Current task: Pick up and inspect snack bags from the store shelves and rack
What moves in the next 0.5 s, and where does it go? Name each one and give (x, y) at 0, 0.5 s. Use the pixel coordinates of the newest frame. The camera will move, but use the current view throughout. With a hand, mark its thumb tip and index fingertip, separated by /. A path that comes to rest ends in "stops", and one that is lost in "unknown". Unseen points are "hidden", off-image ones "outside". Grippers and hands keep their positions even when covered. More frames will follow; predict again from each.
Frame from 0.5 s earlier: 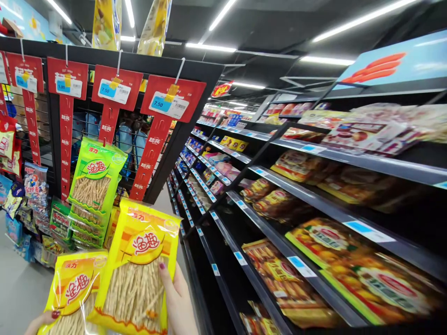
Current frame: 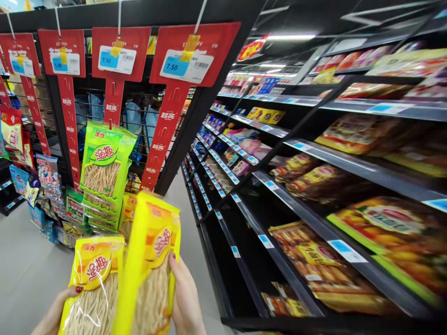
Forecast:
yellow fish snack bag: (150, 270) (194, 286)
left hand: (87, 288)/(89, 285) (85, 289)/(81, 295)
right hand: (169, 251)/(157, 244) (187, 261)/(159, 265)

